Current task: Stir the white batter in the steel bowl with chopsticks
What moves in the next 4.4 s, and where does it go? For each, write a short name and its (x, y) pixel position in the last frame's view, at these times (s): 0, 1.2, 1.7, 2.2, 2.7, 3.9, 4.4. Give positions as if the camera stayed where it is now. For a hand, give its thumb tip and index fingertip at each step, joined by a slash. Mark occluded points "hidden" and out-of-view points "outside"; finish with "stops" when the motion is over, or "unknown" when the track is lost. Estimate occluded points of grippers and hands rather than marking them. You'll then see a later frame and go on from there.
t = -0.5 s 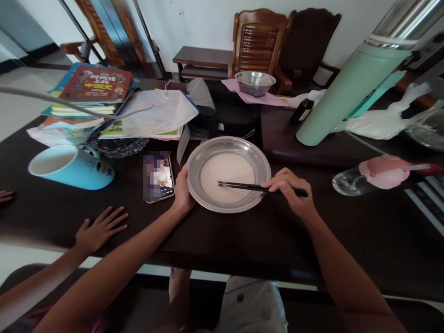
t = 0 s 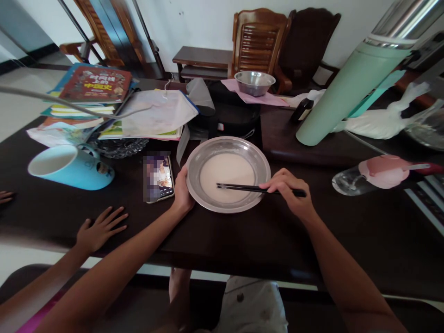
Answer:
pair of black chopsticks: (262, 189) (268, 182) (271, 182) (267, 182) (273, 186) (260, 189) (259, 189)
right hand: (275, 182)/(267, 195) (280, 177)/(271, 190) (282, 176)/(272, 190) (279, 178)/(269, 190) (282, 177)/(272, 192) (274, 182)/(266, 195) (274, 183)/(265, 195)

